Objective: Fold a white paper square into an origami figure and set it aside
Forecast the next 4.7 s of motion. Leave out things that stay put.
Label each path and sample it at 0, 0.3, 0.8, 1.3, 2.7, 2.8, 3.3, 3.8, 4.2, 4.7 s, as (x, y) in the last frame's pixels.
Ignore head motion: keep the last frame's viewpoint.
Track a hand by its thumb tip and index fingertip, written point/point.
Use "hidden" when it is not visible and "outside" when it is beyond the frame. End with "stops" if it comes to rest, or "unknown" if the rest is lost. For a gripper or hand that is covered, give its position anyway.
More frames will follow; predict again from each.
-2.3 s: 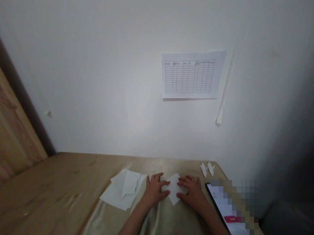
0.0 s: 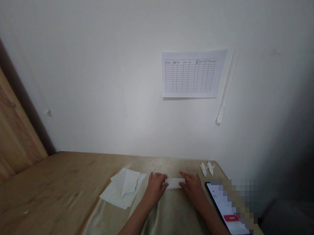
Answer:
left hand: (166, 184)/(168, 180) (168, 186)/(172, 180) (169, 187)/(171, 186) (168, 187)/(171, 184) (168, 184)/(170, 182) (168, 184)/(170, 182) (171, 185)/(170, 181) (174, 188)/(170, 180) (171, 188)/(169, 181) (166, 188)/(169, 181)
right hand: (182, 183)/(179, 173) (182, 183)/(179, 175) (182, 186)/(178, 184) (182, 185)/(179, 182) (182, 183)/(181, 185) (182, 183)/(181, 186) (183, 184)/(183, 186) (178, 186)/(178, 182) (181, 187)/(179, 181) (188, 188)/(180, 181)

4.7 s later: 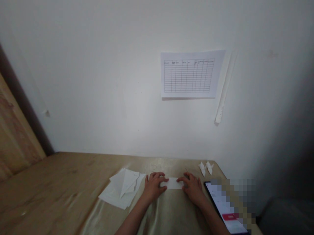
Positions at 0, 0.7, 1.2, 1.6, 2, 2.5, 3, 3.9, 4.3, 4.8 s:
left hand: (165, 188)/(168, 181) (168, 189)/(167, 181) (170, 189)/(168, 181) (164, 189)/(167, 181) (162, 190)/(168, 180) (162, 188)/(168, 179) (165, 188)/(167, 181) (168, 187)/(168, 181) (169, 187)/(168, 184) (171, 193)/(168, 183)
right hand: (187, 188)/(179, 181) (178, 187)/(180, 181) (177, 188)/(178, 177) (182, 190)/(179, 179) (186, 191)/(181, 180) (186, 190)/(182, 179) (182, 193)/(178, 182) (180, 191)/(177, 184) (179, 189)/(176, 188) (180, 188)/(176, 188)

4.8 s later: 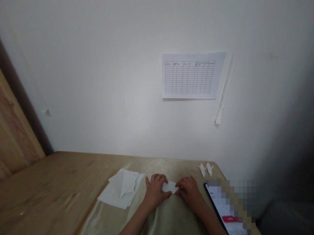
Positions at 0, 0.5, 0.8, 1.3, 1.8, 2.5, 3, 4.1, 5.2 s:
left hand: (171, 195)/(168, 184) (170, 195)/(169, 184) (170, 195)/(169, 183) (172, 193)/(169, 184) (172, 192)/(169, 184) (172, 193)/(169, 184) (173, 194)/(175, 186) (173, 193)/(174, 187) (173, 195)/(172, 187)
right hand: (179, 190)/(176, 189) (181, 187)/(179, 189) (180, 185)/(179, 187) (180, 185)/(179, 187) (180, 184)/(179, 186) (180, 184)/(179, 186) (179, 185)/(179, 184) (189, 187)/(180, 185) (181, 186)/(180, 183)

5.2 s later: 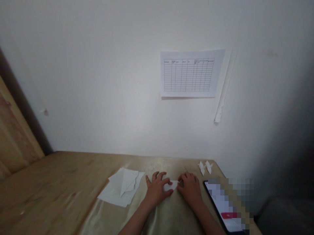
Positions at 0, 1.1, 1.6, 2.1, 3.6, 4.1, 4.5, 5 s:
right hand: (180, 184)/(179, 181) (184, 178)/(182, 179) (179, 183)/(178, 184) (176, 189)/(173, 190) (180, 180)/(179, 180) (181, 177)/(181, 178) (178, 182)/(178, 183) (175, 191)/(174, 191)

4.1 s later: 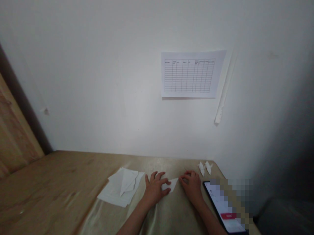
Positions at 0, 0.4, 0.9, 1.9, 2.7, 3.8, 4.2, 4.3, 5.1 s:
left hand: (169, 191)/(170, 184) (169, 191)/(170, 184) (169, 191)/(170, 184) (172, 195)/(170, 184) (171, 185)/(172, 186) (166, 186)/(168, 176) (164, 186)/(169, 173) (165, 186)/(170, 177) (169, 190)/(171, 180)
right hand: (181, 177)/(181, 178) (178, 183)/(177, 183) (175, 191)/(174, 192) (181, 178)/(180, 179) (178, 185)/(175, 180) (178, 182)/(179, 183) (180, 181)/(181, 181) (181, 180)/(181, 180) (180, 182)/(178, 179)

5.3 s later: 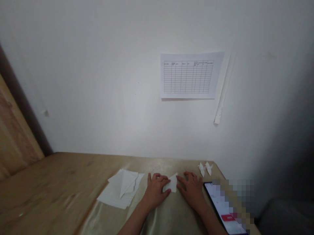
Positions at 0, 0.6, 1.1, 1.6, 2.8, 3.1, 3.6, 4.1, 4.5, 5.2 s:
left hand: (170, 192)/(172, 182) (170, 192)/(173, 181) (172, 195)/(173, 183) (173, 197)/(172, 182) (170, 193)/(169, 188) (169, 189)/(169, 189) (171, 192)/(171, 191) stops
right hand: (179, 185)/(177, 177) (177, 189)/(175, 180) (179, 188)/(179, 175) (179, 190)/(175, 181) (177, 185)/(175, 187) (177, 184)/(176, 186) stops

